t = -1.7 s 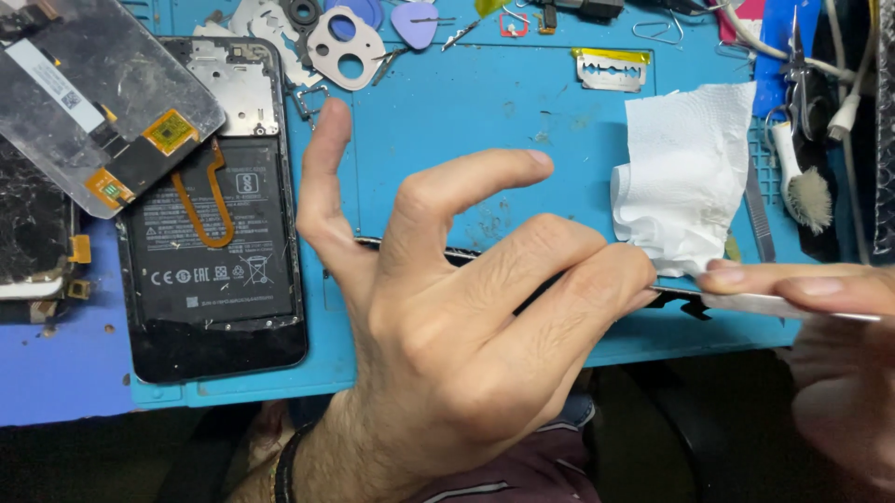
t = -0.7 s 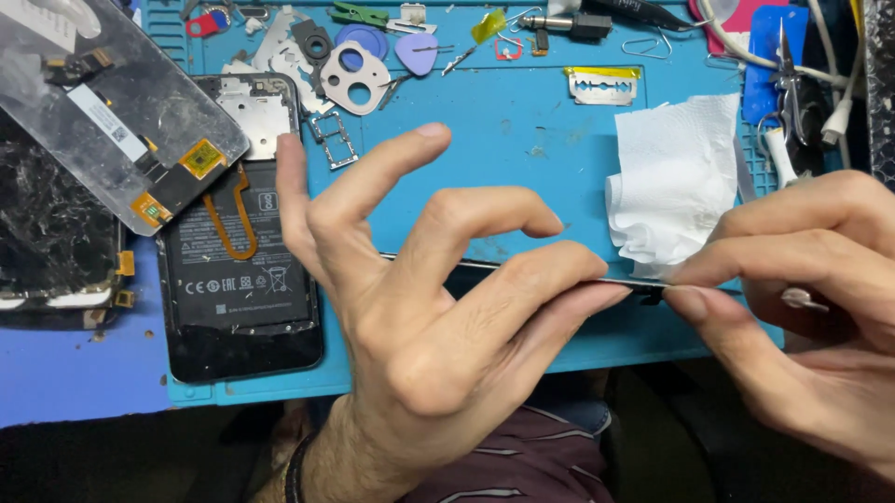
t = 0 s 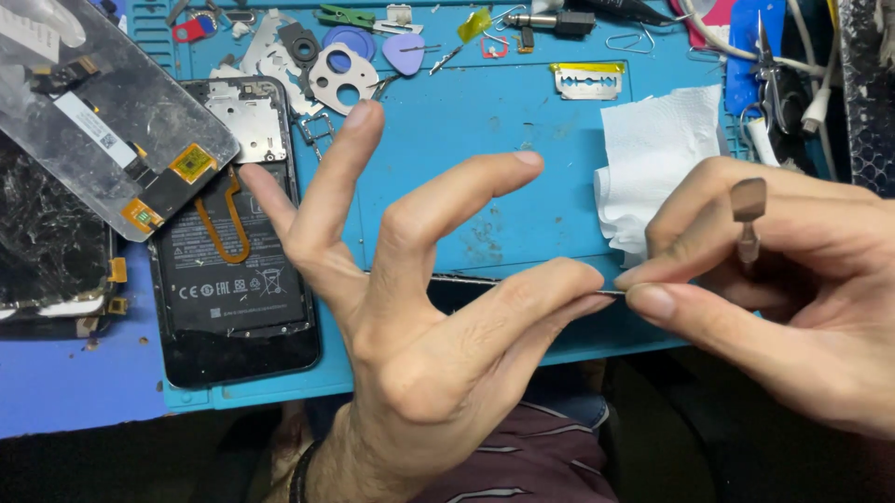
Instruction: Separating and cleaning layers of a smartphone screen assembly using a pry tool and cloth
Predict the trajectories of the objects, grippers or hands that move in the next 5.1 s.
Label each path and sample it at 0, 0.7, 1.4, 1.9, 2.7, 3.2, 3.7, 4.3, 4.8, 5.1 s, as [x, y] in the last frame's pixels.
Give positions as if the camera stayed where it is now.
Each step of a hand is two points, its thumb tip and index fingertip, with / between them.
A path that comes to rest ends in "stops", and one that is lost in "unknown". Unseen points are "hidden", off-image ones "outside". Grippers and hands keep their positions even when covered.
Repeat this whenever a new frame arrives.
thin phone display panel with orange flex cable: [468, 291] [585, 282] [584, 283] [537, 214] [525, 203] [483, 210] [476, 218] [471, 241] [480, 243] [469, 244]
metal pry tool: [748, 231] [825, 232] [864, 207] outside [890, 212] [857, 303] [795, 281] [803, 338] [721, 308] [647, 303]
left hand: [602, 278]/[590, 296] [556, 261]/[540, 260] [531, 238]/[542, 247] [474, 264]/[344, 104] [613, 262]/[527, 204] [562, 258]/[480, 204] [562, 270]/[469, 189] [556, 250]/[534, 232] [557, 241]/[539, 224] [534, 249]/[537, 235]
right hand: [657, 293]/[646, 287] [685, 285]/[677, 270] [689, 276]/[652, 282] [660, 211]/[673, 217] [767, 269]/[697, 238] [777, 261]/[692, 263] [758, 255]/[762, 248] [755, 292]/[664, 303] [747, 304]/[729, 294] [699, 295]/[595, 270]

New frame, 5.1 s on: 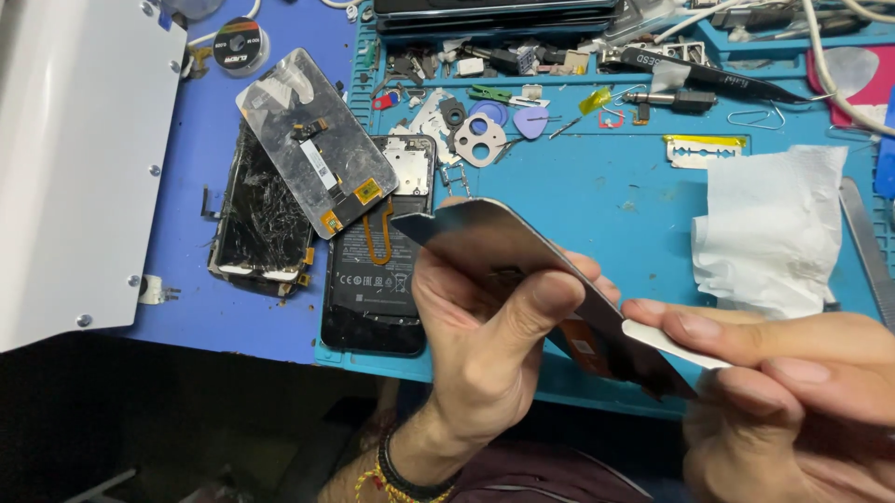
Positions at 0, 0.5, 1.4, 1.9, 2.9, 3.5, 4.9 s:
thin phone display panel with orange flex cable: [529, 268] [524, 278] [536, 295] [539, 304] [579, 361] [619, 374] [602, 371]
metal pry tool: [720, 366] [724, 363] [736, 386] [746, 367] [793, 376] outside hidden
left hand: [569, 277]/[585, 272] [582, 300]/[592, 304] [601, 319]/[594, 324] [610, 339]/[523, 304] [671, 442]/[540, 239] [611, 314]/[539, 260] [704, 403]/[582, 335]
right hand: [779, 369]/[672, 325] [759, 371]/[674, 317] [788, 400]/[817, 386] [833, 385]/[711, 329] [816, 356]/[766, 316] [870, 417]/[866, 394] unknown

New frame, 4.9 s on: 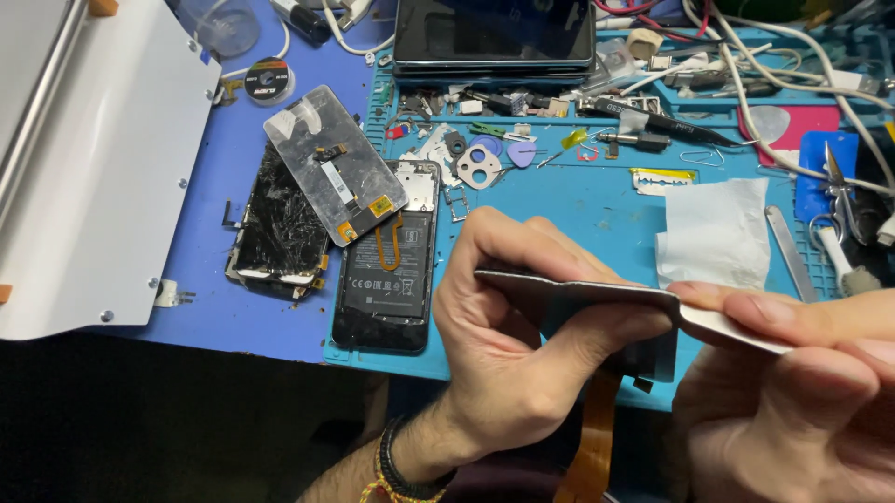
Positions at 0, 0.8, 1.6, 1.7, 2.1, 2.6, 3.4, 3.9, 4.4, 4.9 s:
thin phone display panel with orange flex cable: [587, 302] [568, 295] [579, 307] [580, 310] [587, 312] [590, 313] [591, 319] [647, 357] [649, 332] [630, 347]
metal pry tool: hidden [836, 373] outside outside outside outside [864, 374] [875, 382] [883, 387] outside
left hand: [657, 317]/[573, 276] [638, 299]/[549, 273] [639, 307]/[549, 289] [644, 310]/[554, 295] [654, 311]/[559, 293] [673, 319]/[574, 296] [680, 325]/[593, 302] [755, 380]/[708, 334] [743, 355]/[714, 312] [744, 363]/[714, 335]

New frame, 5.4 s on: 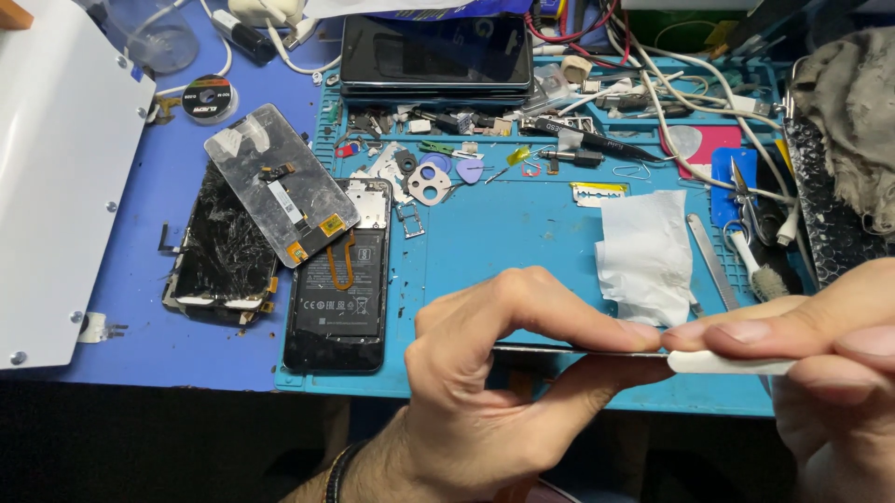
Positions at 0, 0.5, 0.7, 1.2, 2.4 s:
thin phone display panel with orange flex cable: [571, 358] [576, 361] [576, 361] [569, 350] [463, 327]
metal pry tool: [786, 367] [842, 338] [869, 324] [822, 320] [704, 285]
left hand: [665, 364]/[635, 338] [672, 379]/[620, 339] [663, 379]/[580, 289] [652, 361]/[555, 233] [394, 299]/[402, 236]
right hand: [860, 362]/[854, 326] [819, 281]/[743, 259] [731, 350]/[672, 309] [699, 316]/[684, 320] [719, 310]/[737, 276]

